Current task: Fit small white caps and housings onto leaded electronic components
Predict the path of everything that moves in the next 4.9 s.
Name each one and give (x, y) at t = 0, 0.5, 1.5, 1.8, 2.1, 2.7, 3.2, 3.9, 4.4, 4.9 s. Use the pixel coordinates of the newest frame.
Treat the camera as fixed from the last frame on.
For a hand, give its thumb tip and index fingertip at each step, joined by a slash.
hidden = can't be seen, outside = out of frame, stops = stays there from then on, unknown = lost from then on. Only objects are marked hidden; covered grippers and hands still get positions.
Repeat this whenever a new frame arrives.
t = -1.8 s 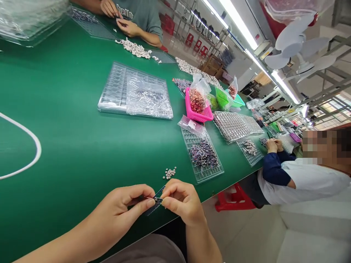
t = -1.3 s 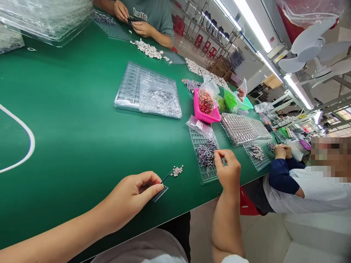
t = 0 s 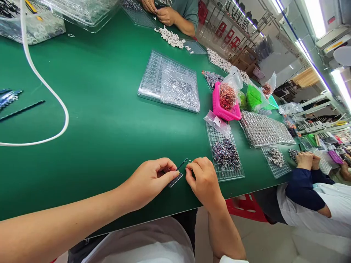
small clear component tray: (175, 179) (178, 181) (179, 182) (180, 183) (180, 183) (180, 183) (179, 181) (177, 180) (175, 184) (176, 190)
thin blue twisted stick: (182, 164) (186, 173) (185, 174) (183, 170) (183, 170) (184, 171) (182, 168) (182, 164) (183, 163) (183, 168)
leaded electronic component: hidden hidden hidden hidden hidden hidden hidden (182, 172) (183, 174) (183, 180)
small white cap: (187, 167) (186, 173) (187, 173) (185, 171) (186, 174) (187, 172) (186, 174) (186, 175) (186, 176) (186, 181)
left hand: (182, 171)/(178, 177) (183, 179)/(183, 185) (183, 179)/(181, 183) (184, 177)/(181, 182) (185, 177)/(179, 182) (184, 177)/(181, 182) (183, 174)/(179, 179) (184, 172)/(179, 178) (184, 172)/(178, 178) (185, 178)/(179, 184)
right hand: (190, 169)/(187, 172) (189, 175)/(187, 175) (188, 176)/(188, 173) (187, 176)/(186, 174) (189, 176)/(189, 176) (189, 176)/(189, 174) (188, 177)/(187, 175) (188, 179)/(188, 179) (188, 179)/(187, 181) (188, 182)/(187, 185)

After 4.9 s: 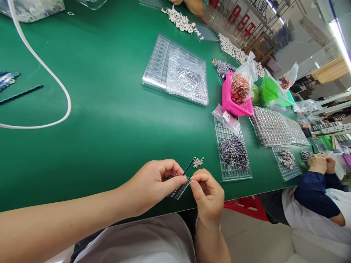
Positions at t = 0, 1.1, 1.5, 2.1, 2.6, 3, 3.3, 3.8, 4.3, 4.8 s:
small clear component tray: (179, 189) (179, 190) (179, 190) (178, 192) (177, 193) (177, 193) (177, 194) (180, 187) (183, 192) (182, 181)
thin blue twisted stick: (189, 166) (189, 165) (188, 166) (189, 173) (190, 174) (189, 175) (189, 174) (189, 169) (191, 182) (189, 166)
leaded electronic component: (188, 178) (188, 179) (187, 179) (186, 185) (185, 187) (185, 187) (185, 188) (187, 179) (189, 189) (244, 154)
small white cap: (190, 179) (190, 181) (189, 180) (187, 186) (186, 188) (186, 188) (186, 189) (189, 180) (192, 190) hidden
left hand: (190, 177)/(183, 183) (191, 177)/(183, 183) (187, 176)/(182, 184) (185, 181)/(181, 191) (185, 183)/(180, 193) (185, 182)/(181, 192) (185, 182)/(181, 192) (187, 180)/(185, 182) (188, 188)/(179, 198) (188, 173)/(180, 180)
right hand: (193, 181)/(191, 184) (193, 181)/(192, 184) (190, 182)/(190, 184) (185, 187)/(187, 186) (184, 188)/(186, 187) (184, 187)/(185, 188) (185, 187)/(185, 188) (192, 182)/(190, 184) (192, 191)/(191, 191) (244, 155)/(240, 153)

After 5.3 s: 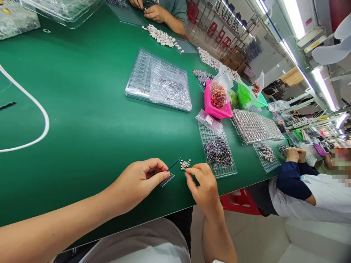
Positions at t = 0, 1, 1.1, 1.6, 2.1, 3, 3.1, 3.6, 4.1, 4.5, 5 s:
thin blue twisted stick: (174, 164) (174, 164) (174, 164) (174, 164) (174, 164) (180, 180) (180, 180) (179, 180) (175, 164) stops
small white cap: hidden hidden hidden hidden (183, 169) (180, 174) (180, 173) (179, 173) (179, 176) stops
left hand: (173, 172)/(168, 178) (173, 171)/(167, 178) (173, 171)/(167, 178) (173, 172)/(167, 178) (172, 172)/(168, 178) (174, 183)/(174, 189) (174, 183)/(174, 189) (175, 183)/(173, 188) (174, 173)/(169, 177) stops
right hand: (191, 173)/(187, 171) (190, 173)/(188, 176) (192, 173)/(189, 175) (187, 174)/(182, 171) (187, 170)/(183, 172) (182, 176)/(181, 178) (182, 176)/(182, 177) (182, 177)/(181, 175) (182, 178)/(180, 179) (180, 180)/(178, 180) (179, 180)/(178, 181)

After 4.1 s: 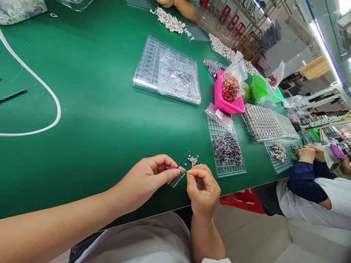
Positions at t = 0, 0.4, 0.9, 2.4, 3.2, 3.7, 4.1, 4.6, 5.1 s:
small clear component tray: (176, 178) (176, 179) (176, 179) (172, 191) (171, 193) (177, 185) (179, 184) (180, 190) (178, 179)
thin blue twisted stick: (183, 160) (183, 159) (183, 160) (183, 170) (182, 172) (185, 170) (182, 171) (186, 177) (183, 164)
leaded electronic component: (182, 169) (182, 170) (182, 171) (180, 184) (179, 186) (182, 179) (183, 181) (188, 181) (234, 141)
small white cap: (187, 172) (186, 173) (186, 173) (182, 184) (180, 187) (184, 180) (185, 181) (193, 182) hidden
left hand: (183, 169)/(177, 173) (182, 169)/(177, 172) (183, 170)/(177, 174) (180, 181)/(175, 190) (180, 182)/(173, 192) (182, 179)/(179, 185) (182, 179)/(179, 184) (183, 183)/(176, 192) (182, 173)/(176, 181)
right hand: (190, 175)/(188, 176) (188, 176)/(186, 177) (187, 177)/(186, 177) (181, 185)/(181, 184) (179, 184)/(179, 185) (185, 182)/(183, 181) (186, 183)/(184, 182) (200, 180)/(197, 181) (236, 143)/(233, 141)

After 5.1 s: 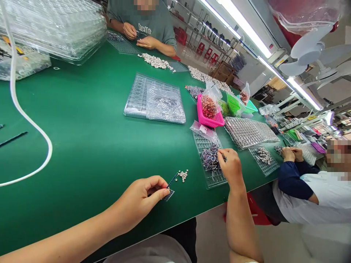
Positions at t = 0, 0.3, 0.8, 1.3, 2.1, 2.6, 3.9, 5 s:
small white cap: hidden hidden hidden (183, 180) (177, 185) (176, 186) (177, 186) (177, 190)
right hand: (220, 153)/(218, 151) (204, 177)/(201, 176) (189, 184)/(184, 183) (187, 183)/(183, 185) (181, 188)/(180, 186) (179, 189)/(178, 187) (180, 189)/(180, 187) (180, 192)/(178, 193)

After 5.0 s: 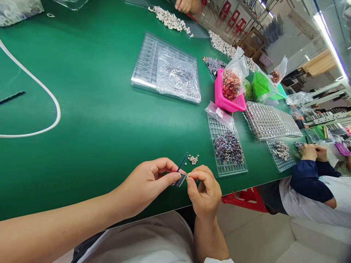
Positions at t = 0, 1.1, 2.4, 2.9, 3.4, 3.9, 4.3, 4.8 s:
small clear component tray: (179, 180) (177, 186) (172, 192) (173, 191) (178, 182) (180, 186) (180, 182) (176, 170)
thin blue twisted stick: (183, 161) (184, 164) (181, 169) (182, 166) (184, 163) (187, 174) (184, 168) (180, 152)
leaded electronic component: (184, 173) (183, 180) (179, 185) (180, 183) (181, 176) (183, 183) (200, 169) hidden
small white cap: (188, 175) (186, 181) (181, 186) (181, 183) (184, 176) (186, 184) (205, 171) hidden
left hand: (183, 172)/(179, 178) (183, 177)/(178, 184) (179, 179)/(174, 188) (180, 179)/(174, 188) (180, 178)/(181, 176) (184, 182)/(177, 192) (183, 177)/(177, 185) (181, 165)/(174, 172)
right hand: (190, 178)/(189, 179) (187, 181)/(187, 184) (180, 184)/(179, 184) (180, 181)/(179, 182) (186, 178)/(183, 179) (187, 186)/(185, 184) (212, 174)/(208, 174) (227, 155)/(224, 149)

